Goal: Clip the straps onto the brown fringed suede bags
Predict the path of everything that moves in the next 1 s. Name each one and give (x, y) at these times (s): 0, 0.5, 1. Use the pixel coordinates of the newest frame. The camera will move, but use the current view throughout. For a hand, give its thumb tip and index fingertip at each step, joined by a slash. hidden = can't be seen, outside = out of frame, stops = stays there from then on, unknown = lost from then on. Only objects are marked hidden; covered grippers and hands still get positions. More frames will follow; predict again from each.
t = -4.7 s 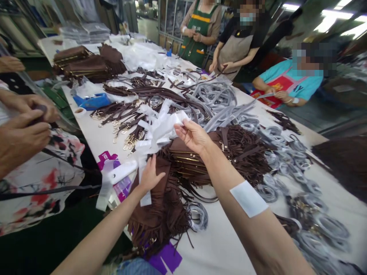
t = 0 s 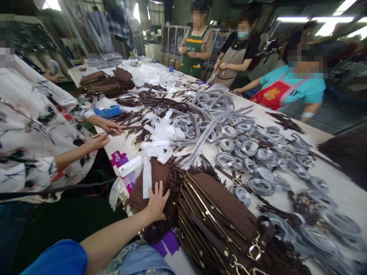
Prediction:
small bundle of brown fringed bags: (155, 192) (154, 193) (152, 182)
left hand: (164, 222)/(170, 189) (163, 205)/(167, 194) (154, 175)/(159, 171)

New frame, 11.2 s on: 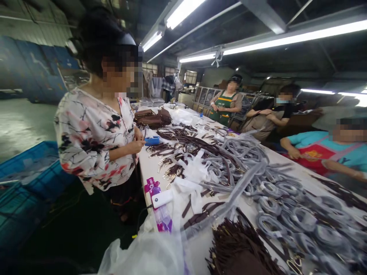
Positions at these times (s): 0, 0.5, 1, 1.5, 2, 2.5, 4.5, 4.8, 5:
large stack of brown fringed bags: (238, 256) (238, 256) (238, 256) (238, 256) (238, 256) (238, 256) (238, 256) (238, 256) outside
translucent plastic bag of hardware: hidden hidden (222, 200) (235, 225) (228, 221) (225, 260) (212, 243) (209, 229) (200, 220)
brown fringed suede bag with wrist strap: (238, 256) (238, 256) (238, 256) (238, 256) (238, 256) (238, 256) (238, 256) (238, 256) outside

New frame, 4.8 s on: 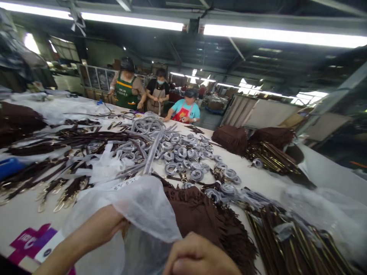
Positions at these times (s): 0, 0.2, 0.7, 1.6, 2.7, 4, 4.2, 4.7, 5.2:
large stack of brown fringed bags: (201, 223) (195, 229) (194, 235) (207, 243) (229, 256) stops
translucent plastic bag of hardware: (126, 222) (115, 224) stops
brown fringed suede bag with wrist strap: (196, 215) (191, 217) (195, 218) (209, 216) (217, 221) (220, 225) (218, 224) (221, 223) (216, 220)
left hand: (124, 219)/(131, 218) (155, 267)/(172, 260) (151, 224)/(160, 211) (185, 229)/(193, 216) (234, 269)/(244, 274) (234, 262)/(235, 274) (232, 266)/(236, 272) (205, 240)/(210, 235) (181, 231)/(182, 234)
right hand: (165, 256)/(160, 271) (200, 220)/(200, 199) (219, 212)/(214, 208) (238, 247)/(233, 238) (256, 274)/(243, 244) (251, 258)/(242, 248) (251, 256)/(242, 250) (261, 256)/(251, 242) (255, 253)/(250, 244)

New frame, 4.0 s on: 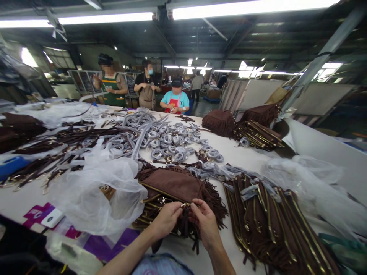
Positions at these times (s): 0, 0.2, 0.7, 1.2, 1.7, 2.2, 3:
left hand: (183, 210)/(183, 217) (181, 213)/(185, 217) (163, 197)/(169, 195) (147, 195)/(149, 197) (143, 186)/(146, 186) (197, 225)/(197, 219) (190, 207)/(189, 215)
right hand: (192, 203)/(193, 202) (193, 203)/(194, 203) (203, 203)/(204, 198) (209, 207)/(211, 202) (207, 212)/(205, 204) (200, 215)/(201, 211) (197, 203)/(198, 200)

